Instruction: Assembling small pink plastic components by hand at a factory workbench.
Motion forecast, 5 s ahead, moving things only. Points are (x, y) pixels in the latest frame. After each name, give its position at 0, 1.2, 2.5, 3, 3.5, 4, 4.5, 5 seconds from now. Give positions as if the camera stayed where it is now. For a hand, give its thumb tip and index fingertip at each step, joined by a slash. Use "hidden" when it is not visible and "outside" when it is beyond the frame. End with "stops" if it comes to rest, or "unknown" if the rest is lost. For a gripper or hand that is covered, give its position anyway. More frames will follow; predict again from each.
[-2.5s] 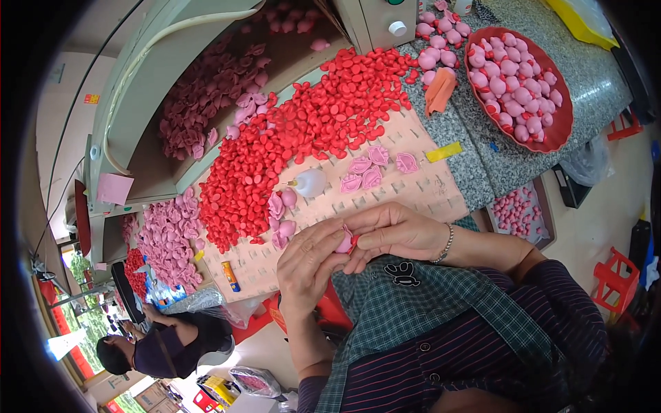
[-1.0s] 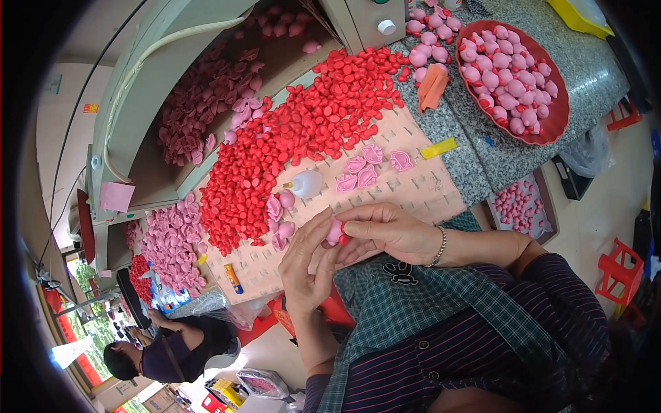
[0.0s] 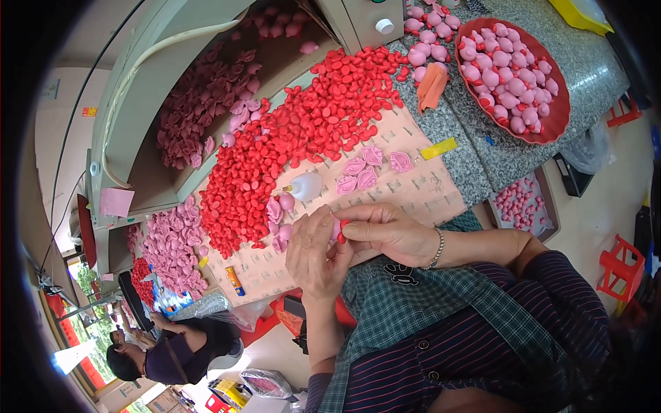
pink plastic toy body with red feet: (338, 230) (340, 232) (347, 237) (346, 231) (347, 236) (351, 229) stops
left hand: (342, 230)/(328, 213) (342, 242)/(328, 222) (348, 245)/(337, 226) (349, 252)/(338, 222) (345, 249)/(339, 227) (344, 243)/(344, 228) (344, 243)/(343, 223) (343, 243)/(341, 223)
right hand: (350, 229)/(330, 220) (352, 225)/(330, 219) (357, 225)/(333, 220) (358, 226)/(335, 218) (356, 233)/(336, 228) (356, 238)/(341, 236) (354, 237)/(336, 229) (357, 243)/(338, 217)

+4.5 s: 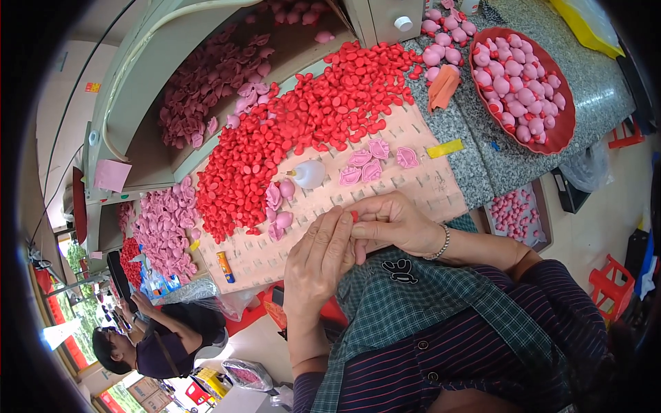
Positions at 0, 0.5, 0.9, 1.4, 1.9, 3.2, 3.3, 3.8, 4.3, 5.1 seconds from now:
pink plastic toy body with red feet: (353, 218) (353, 222) (353, 223) (354, 223) (352, 222) (349, 225) (350, 226) (351, 234) (350, 237) (353, 232)
left hand: (344, 234)/(346, 213) (343, 234)/(343, 212) (341, 234)/(344, 215) (342, 238)/(346, 215) (341, 235)/(345, 210) (344, 228)/(340, 210) (344, 229)/(342, 212) (345, 235)/(341, 221) (350, 238)/(338, 227) (351, 242)/(340, 229)
right hand: (355, 228)/(337, 219) (357, 235)/(339, 208) (360, 236)/(339, 209) (360, 235)/(341, 206) (360, 234)/(340, 207) (358, 230)/(340, 208) (358, 231)/(341, 209) (357, 236)/(343, 210) (362, 243)/(344, 221) (358, 241)/(347, 221)

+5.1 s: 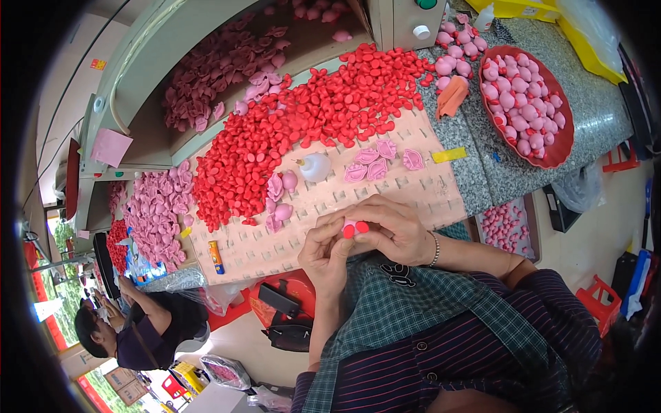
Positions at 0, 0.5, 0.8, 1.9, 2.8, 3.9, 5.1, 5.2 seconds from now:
pink plastic toy body with red feet: (354, 228) (356, 229) (360, 238) (363, 241) (363, 250) (366, 235) (379, 234) (377, 234)
left hand: (351, 238)/(341, 225) (369, 240)/(341, 212) (375, 255)/(349, 215) (364, 255)/(346, 221) (353, 250)/(350, 237) (367, 253)/(342, 220) (377, 245)/(365, 240) (376, 245)/(365, 240)
right hand: (359, 238)/(350, 216) (362, 238)/(348, 218) (363, 245)/(351, 226) (364, 249)/(356, 230) (366, 249)/(357, 233) (367, 242)/(360, 223) (380, 246)/(367, 227) (377, 246)/(365, 225)

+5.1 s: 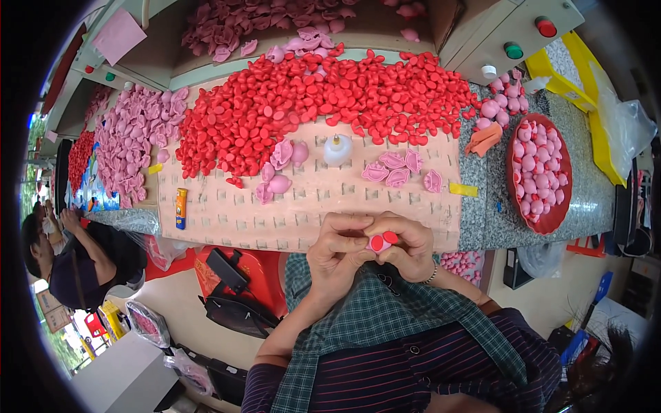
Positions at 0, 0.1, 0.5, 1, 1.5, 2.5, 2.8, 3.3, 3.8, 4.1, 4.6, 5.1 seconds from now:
pink plastic toy body with red feet: (381, 243) (380, 242) (377, 240) (370, 252) (371, 251) (365, 248) (365, 252) (356, 251) (353, 252) (353, 250) (372, 244) (372, 242)
left hand: (375, 254)/(365, 244) (375, 254)/(365, 244) (371, 251)/(362, 239) (379, 279)/(366, 229) (375, 280)/(366, 232) (376, 270)/(365, 229) (372, 259)/(349, 233) (357, 257)/(351, 246) (359, 253)/(348, 246) (361, 250)/(348, 245) (369, 259)/(360, 219) (374, 262)/(365, 225)
right hand: (378, 255)/(370, 231) (378, 255)/(370, 229) (375, 254)/(370, 229) (365, 261)/(364, 240) (366, 254)/(365, 240) (366, 250)/(364, 236) (362, 247)/(362, 233) (360, 246)/(358, 230) (355, 251)/(355, 230) (354, 249)/(355, 229) (366, 250)/(367, 231) (368, 250)/(368, 229)

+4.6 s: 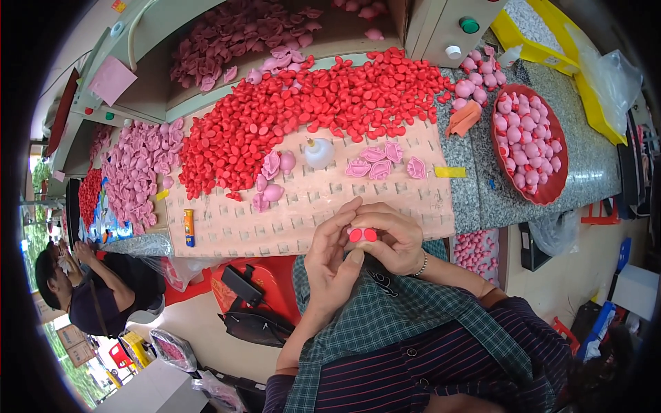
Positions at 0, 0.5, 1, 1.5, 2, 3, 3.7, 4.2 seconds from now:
pink plastic toy body with red feet: (362, 235) (363, 234) (363, 231) (361, 233) (354, 241) stops
left hand: (362, 249)/(348, 212) (367, 252)/(353, 218) (366, 251)/(354, 216) (364, 248)/(354, 213) (356, 251)/(352, 218) (353, 255)/(349, 231) stops

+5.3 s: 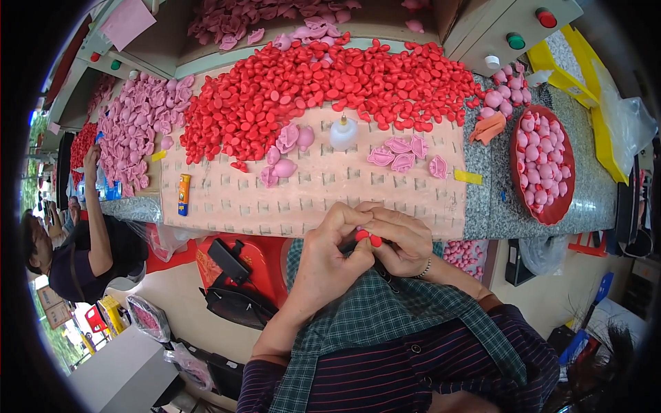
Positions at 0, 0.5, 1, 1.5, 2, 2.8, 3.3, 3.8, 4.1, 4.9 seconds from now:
pink plastic toy body with red feet: (367, 236) (367, 237) (366, 237) (366, 236) (368, 236) (376, 226) (379, 220) (374, 220) (354, 219) (370, 225)
right hand: (368, 238)/(369, 224) (368, 238)/(368, 224) (367, 240)/(366, 225) (367, 241)/(367, 225) (368, 239)/(369, 222) (369, 232)/(375, 214) (371, 232)/(380, 205) (367, 232)/(375, 207) (365, 240)/(371, 201) (379, 231)/(376, 216)

